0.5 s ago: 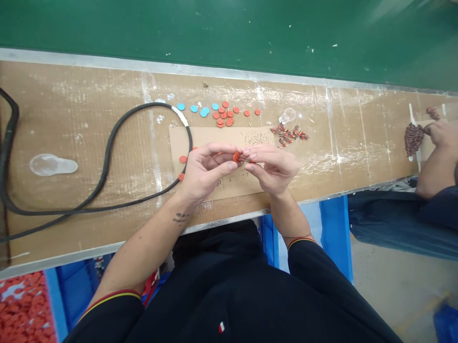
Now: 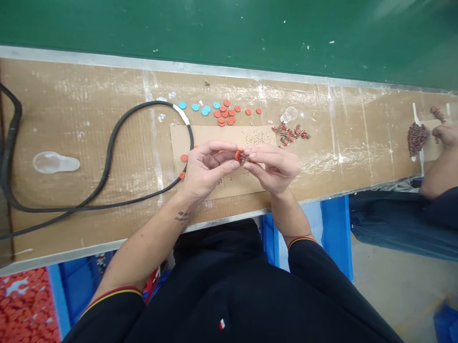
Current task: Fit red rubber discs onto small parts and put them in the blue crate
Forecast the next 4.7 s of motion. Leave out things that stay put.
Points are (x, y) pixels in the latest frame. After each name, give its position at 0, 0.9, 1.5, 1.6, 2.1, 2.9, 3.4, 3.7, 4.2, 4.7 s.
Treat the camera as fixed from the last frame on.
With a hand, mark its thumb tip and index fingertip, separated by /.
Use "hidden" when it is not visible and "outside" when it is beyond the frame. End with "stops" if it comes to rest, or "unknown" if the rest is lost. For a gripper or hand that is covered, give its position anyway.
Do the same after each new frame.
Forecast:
red rubber disc: (238, 155) (239, 158) (241, 158) (241, 158) (243, 158) (245, 161) (248, 160) (247, 159) (241, 157) (242, 158)
small copper-wound part: (244, 157) (246, 159) (248, 161) (248, 161) (250, 160) (253, 161) (255, 162) (255, 161) (247, 159) (248, 160)
left hand: (243, 166)/(235, 150) (247, 170)/(237, 160) (243, 166)/(237, 160) (242, 167)/(237, 160) (242, 173)/(238, 160) (242, 174)/(244, 160) (243, 177)/(246, 162) (244, 176)/(244, 160) (242, 165)/(239, 157) (242, 166)/(239, 157)
right hand: (241, 167)/(246, 159) (241, 172)/(247, 164) (246, 165)/(249, 165) (246, 165)/(249, 164) (245, 166)/(251, 164) (242, 175)/(254, 161) (246, 170)/(254, 164) (245, 172)/(253, 163) (240, 168)/(244, 162) (238, 173)/(245, 162)

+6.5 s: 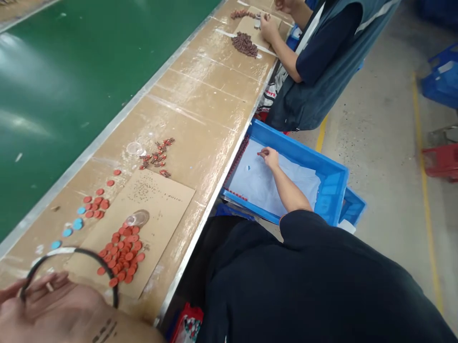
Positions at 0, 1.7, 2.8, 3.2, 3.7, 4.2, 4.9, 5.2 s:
red rubber disc: hidden hidden hidden hidden (100, 246) (73, 253) (23, 285) (17, 291)
small copper-wound part: hidden hidden (121, 155) (116, 200) (121, 210) (128, 222) stops
right hand: (256, 151)/(259, 149) (261, 135)/(262, 134) (128, 153)/(120, 158) (121, 198)/(116, 206) (127, 206)/(115, 218) (134, 219)/(124, 230) (139, 220)/(131, 229) (138, 220)/(130, 230)

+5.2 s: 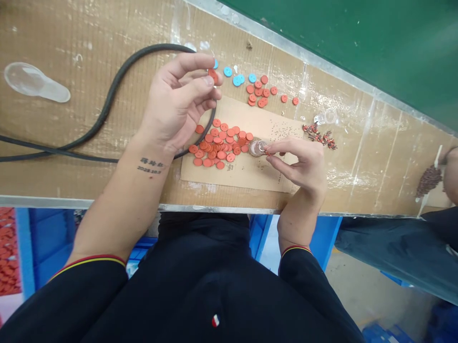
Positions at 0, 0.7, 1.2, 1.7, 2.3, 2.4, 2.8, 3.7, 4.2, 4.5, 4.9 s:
red rubber disc: (213, 76) (209, 74) (210, 74) (239, 102) (267, 140) (269, 141) (269, 141) (269, 142) (238, 95) (222, 78) (226, 81)
small copper-wound part: (267, 152) (266, 151) (267, 150) (302, 145) (307, 150) (304, 150) (300, 147) (301, 151) (278, 140) (268, 138) (264, 140)
left hand: (225, 86)/(212, 65) (220, 86)/(205, 63) (221, 88)/(207, 63) (248, 113)/(239, 94) (276, 153)/(270, 133) (276, 154)/(271, 135) (273, 151)/(269, 130) (273, 151)/(266, 136) (243, 100)/(233, 92) (225, 81)/(213, 74) (231, 79)/(220, 77)
right hand: (267, 155)/(262, 154) (269, 154)/(264, 156) (269, 154)/(263, 157) (297, 151)/(308, 149) (302, 153)/(309, 154) (302, 153)/(307, 153) (298, 155)/(309, 143) (300, 157)/(306, 159) (279, 143)/(277, 143) (273, 140)/(262, 140) (267, 141)/(256, 142)

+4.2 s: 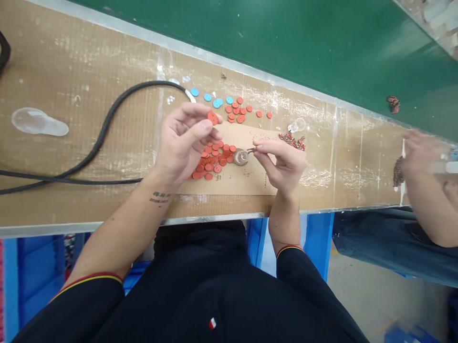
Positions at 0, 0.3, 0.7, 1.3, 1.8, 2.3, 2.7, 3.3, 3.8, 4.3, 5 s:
red rubber disc: (213, 119) (199, 107) (202, 109) (206, 112) (205, 113) (204, 113) (203, 114) (206, 112) (204, 113) (231, 138) (244, 155)
small copper-wound part: (253, 150) (247, 149) (244, 151) (243, 150) (249, 150) (249, 149) (245, 154) (243, 154) (244, 154) (263, 156) (265, 158)
left hand: (215, 123)/(209, 116) (200, 110)/(191, 104) (204, 109)/(197, 106) (209, 117)/(199, 109) (210, 113)/(202, 108) (211, 117)/(201, 109) (212, 118)/(202, 109) (207, 111)/(201, 110) (211, 112)/(201, 109) (236, 143)/(234, 129) (248, 161)/(247, 148)
right hand: (255, 152)/(252, 152) (252, 150)/(242, 151) (248, 151)/(238, 153) (247, 153)/(237, 154) (252, 150)/(242, 149) (252, 150)/(242, 148) (248, 153)/(237, 155) (246, 154)/(236, 152) (246, 154)/(235, 155) (264, 157)/(270, 155) (262, 162)/(268, 159)

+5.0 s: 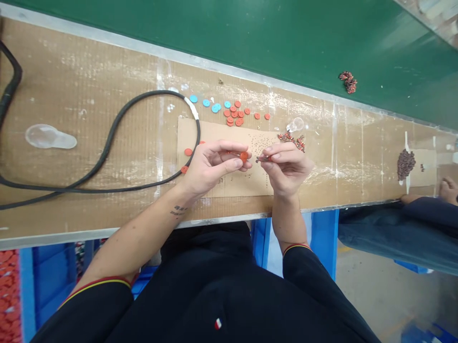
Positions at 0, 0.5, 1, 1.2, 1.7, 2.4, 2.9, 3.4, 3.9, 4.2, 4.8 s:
small copper-wound part: (265, 159) (270, 155) (269, 155) (265, 156) (259, 157) (254, 159) (253, 159) (254, 160) stops
left hand: (247, 163)/(246, 150) (247, 161)/(245, 150) (247, 162)/(244, 148) (249, 164)/(243, 152) (249, 167)/(243, 154) (251, 167)/(243, 159) (251, 166)/(244, 161) (252, 168)/(245, 162) (254, 170)/(245, 163) (255, 173)/(246, 163) (251, 168)/(248, 163)
right hand: (262, 164)/(267, 160) (275, 161)/(274, 154) (267, 161)/(272, 155) (265, 162)/(267, 158) (258, 162)/(260, 156) (252, 162)/(256, 160) (251, 163)/(254, 161) (249, 166)/(259, 162) (251, 164)/(254, 164) (250, 167)/(255, 164) (246, 172)/(258, 165)

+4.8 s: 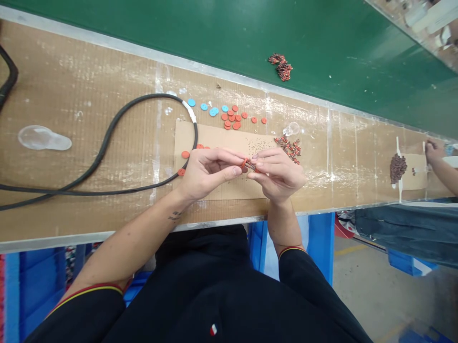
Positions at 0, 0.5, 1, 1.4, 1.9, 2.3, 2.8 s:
red rubber disc: (245, 165) (246, 165) (245, 160) (245, 162) (249, 161) (251, 162) (262, 155)
small copper-wound part: (252, 166) (253, 168) (252, 164) (252, 162) (256, 162) (258, 162) (268, 158)
left hand: (247, 171)/(245, 166) (249, 174)/(245, 170) (245, 170)/(245, 162) (245, 171)/(247, 163) (243, 177)/(251, 162) (244, 178)/(255, 165) (227, 157)/(236, 140)
right hand: (243, 175)/(254, 169) (245, 173)/(253, 171) (245, 169)/(252, 166) (246, 169)/(253, 168) (249, 172)/(257, 167) (252, 171)/(257, 165) (262, 163)/(270, 160)

